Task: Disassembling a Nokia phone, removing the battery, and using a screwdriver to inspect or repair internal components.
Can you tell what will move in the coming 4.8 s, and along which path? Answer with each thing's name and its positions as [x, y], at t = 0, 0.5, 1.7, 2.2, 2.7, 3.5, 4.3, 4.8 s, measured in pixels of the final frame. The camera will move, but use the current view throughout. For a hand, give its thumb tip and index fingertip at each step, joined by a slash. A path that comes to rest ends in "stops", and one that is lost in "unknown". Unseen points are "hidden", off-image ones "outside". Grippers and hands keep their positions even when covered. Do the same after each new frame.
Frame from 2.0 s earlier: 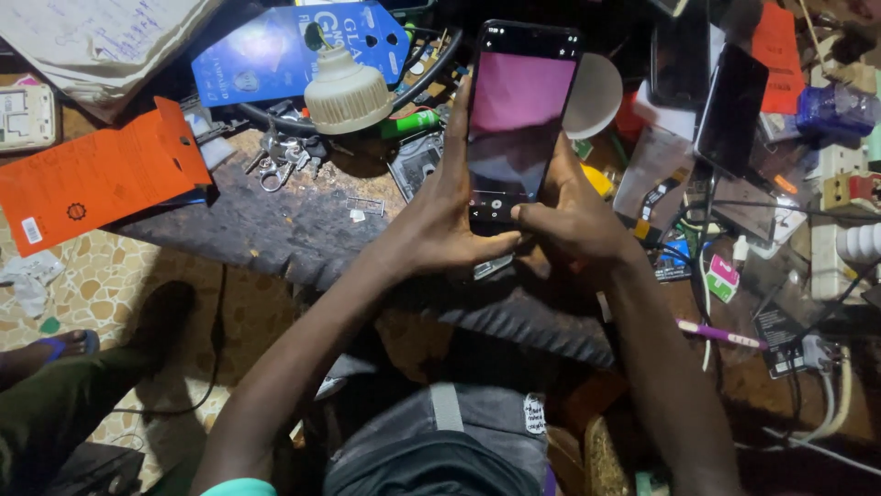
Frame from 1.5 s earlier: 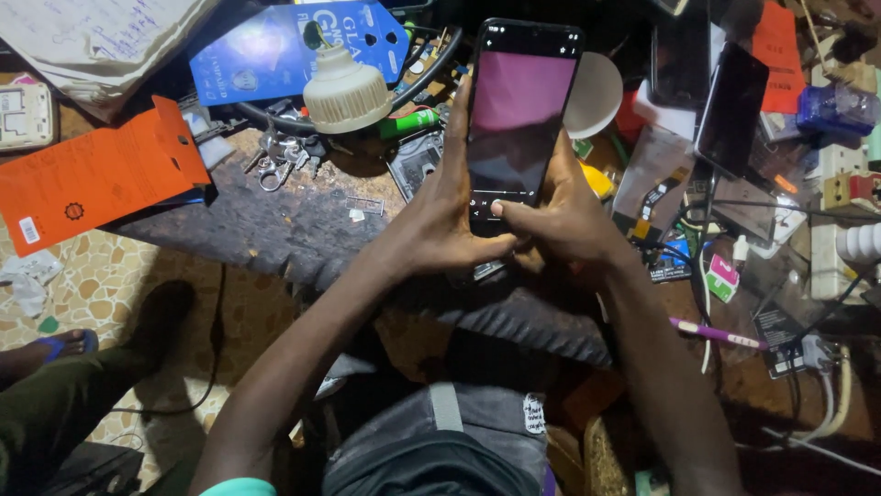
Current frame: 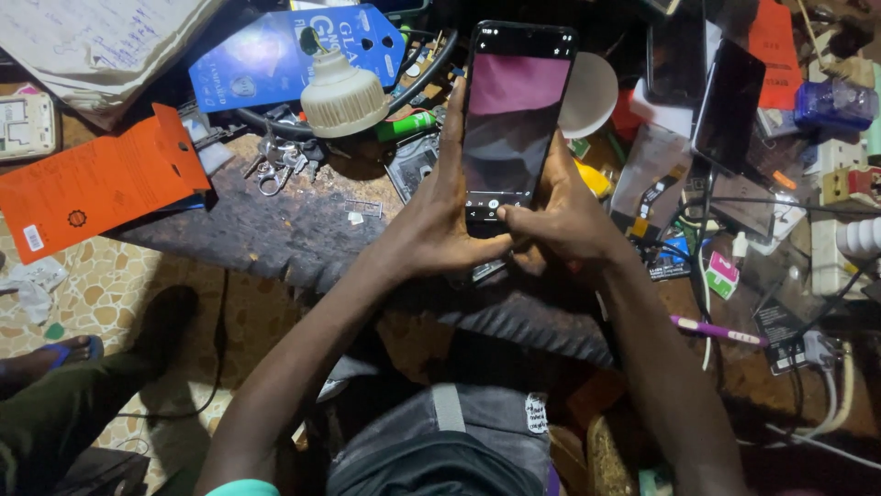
black Nokia smartphone: [513, 128] [513, 129] [506, 110] [435, 93] [451, 93] [421, 79] [376, 84] [374, 87]
green-handled screwdriver: hidden hidden hidden hidden hidden [525, 204] [506, 267] [518, 261]
left hand: [524, 231]/[456, 90] [521, 229]/[453, 88] [525, 208]/[452, 61] [430, 162]/[476, 94] [447, 149]/[477, 84] [369, 100]/[453, 110] [361, 111]/[421, 120] [356, 110]/[414, 119]
right hand: [496, 211]/[525, 108] [495, 210]/[519, 112] [507, 191]/[501, 131] [475, 211]/[475, 186] [477, 208]/[481, 193] [538, 224]/[540, 195] [503, 277]/[491, 248] [514, 292]/[474, 241]

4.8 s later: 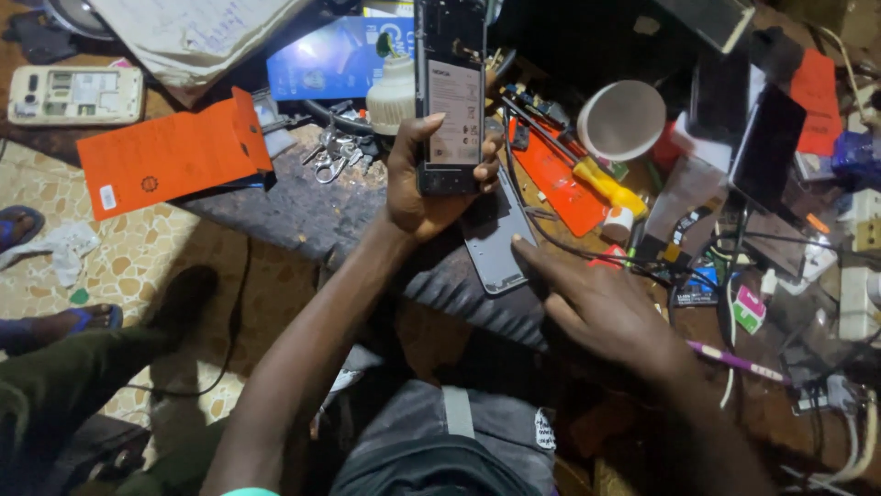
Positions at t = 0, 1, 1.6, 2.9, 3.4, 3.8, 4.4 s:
black Nokia smartphone: [452, 91] [451, 98] [459, 101] [461, 105] [452, 105] [449, 112] [462, 118]
green-handled screwdriver: [558, 268] [585, 260] hidden [543, 284] [553, 276] [532, 244] [510, 238]
left hand: [432, 110]/[483, 123] [436, 120]/[485, 125] [441, 118]/[493, 118] [454, 150]/[512, 100] [447, 131]/[507, 98] [443, 127]/[514, 105] [450, 123]/[519, 122]
right hand: [550, 298]/[516, 246] [587, 247]/[553, 223] [560, 214]/[546, 202] [538, 295]/[532, 264] [554, 289]/[549, 256] [542, 263]/[533, 232] [528, 256]/[518, 227]

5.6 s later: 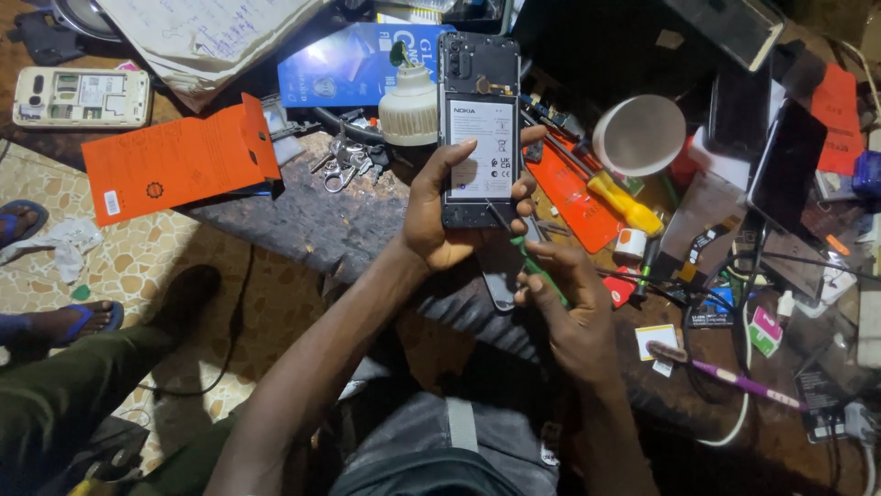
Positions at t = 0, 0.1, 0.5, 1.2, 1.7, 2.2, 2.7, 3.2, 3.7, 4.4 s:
black Nokia smartphone: [479, 131] [480, 130] [482, 131] [469, 127] [466, 242] [483, 238] [404, 218] [403, 201] stops
green-handled screwdriver: [529, 258] [529, 257] [528, 260] [564, 264] [556, 301] [570, 304] [594, 313] [576, 283] [555, 275] [530, 311]
left hand: [474, 141]/[537, 137] [474, 139]/[532, 139] [475, 140]/[532, 144] [476, 147]/[527, 147] [469, 279]/[519, 241] [484, 273]/[530, 237] [360, 243]/[456, 200] [364, 216]/[466, 200] stops
right hand: [536, 277]/[535, 244] [533, 277]/[534, 244] [532, 278]/[534, 247] [571, 284]/[575, 253] [559, 313]/[559, 281] [572, 317]/[574, 287] [596, 322]/[609, 307] [575, 289]/[587, 269] [557, 283]/[566, 269] [540, 315]/[542, 298]

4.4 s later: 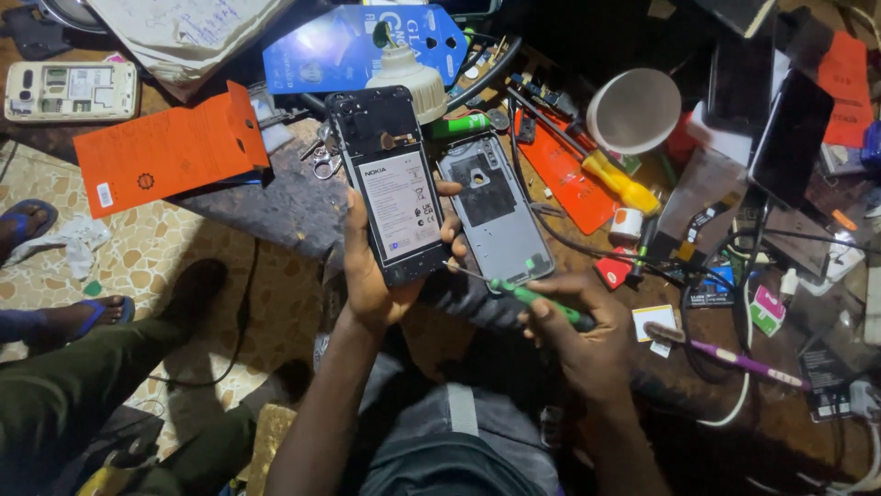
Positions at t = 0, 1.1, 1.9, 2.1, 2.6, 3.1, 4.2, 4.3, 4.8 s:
green-handled screwdriver: [520, 293] [497, 287] stops
right hand: [530, 297]/[532, 280] [514, 285]/[509, 277] [521, 285]/[507, 283] [522, 285]/[508, 283] [525, 285]/[512, 283] [525, 287]/[512, 283] stops

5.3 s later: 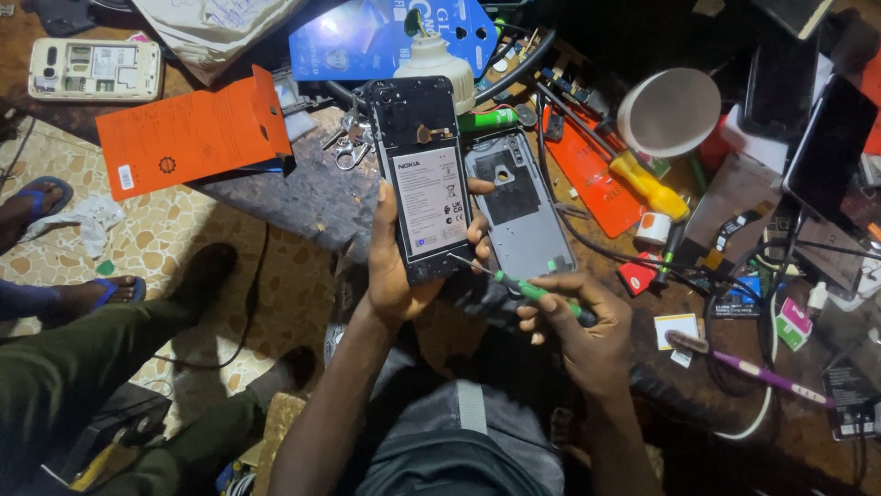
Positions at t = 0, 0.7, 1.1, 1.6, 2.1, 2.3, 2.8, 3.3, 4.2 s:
black Nokia smartphone: [423, 178] [427, 176] [446, 177] [432, 176] stops
left hand: [386, 188]/[488, 185] [389, 186]/[491, 182] [413, 214]/[488, 179] [405, 207]/[491, 184] [405, 216]/[490, 182] [406, 215]/[492, 184] [409, 217]/[492, 184] [405, 221]/[487, 186] [400, 220]/[493, 183]
right hand: [544, 293]/[536, 280] [542, 290]/[535, 280] [546, 304]/[543, 294] [550, 304]/[565, 271] [546, 299]/[556, 275] [540, 308]/[551, 270] [541, 305]/[552, 292] [538, 310]/[552, 289] [537, 300]/[540, 288]

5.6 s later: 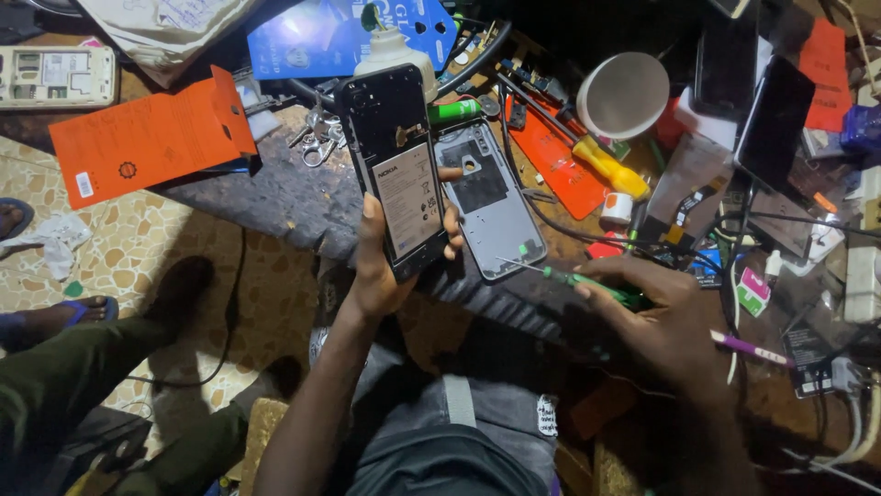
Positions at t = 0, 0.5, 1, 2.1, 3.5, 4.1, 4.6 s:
black Nokia smartphone: [398, 172] [392, 170] [391, 169] [389, 169] [404, 170] [416, 174] [408, 175]
green-handled screwdriver: [573, 280] [513, 264] [509, 262] [507, 259] [510, 262] [514, 260] [515, 255]
left hand: [364, 203]/[455, 173] [356, 186]/[454, 171] [356, 188]/[449, 169] [357, 184]/[449, 167] [377, 200]/[464, 173] [382, 196]/[467, 197] [377, 198]/[463, 177]
right hand: [582, 293]/[579, 271] [525, 269]/[521, 258] [520, 265]/[519, 257] [513, 270]/[517, 255] [516, 277]/[520, 260] [524, 272]/[542, 233] [533, 277]/[543, 246]

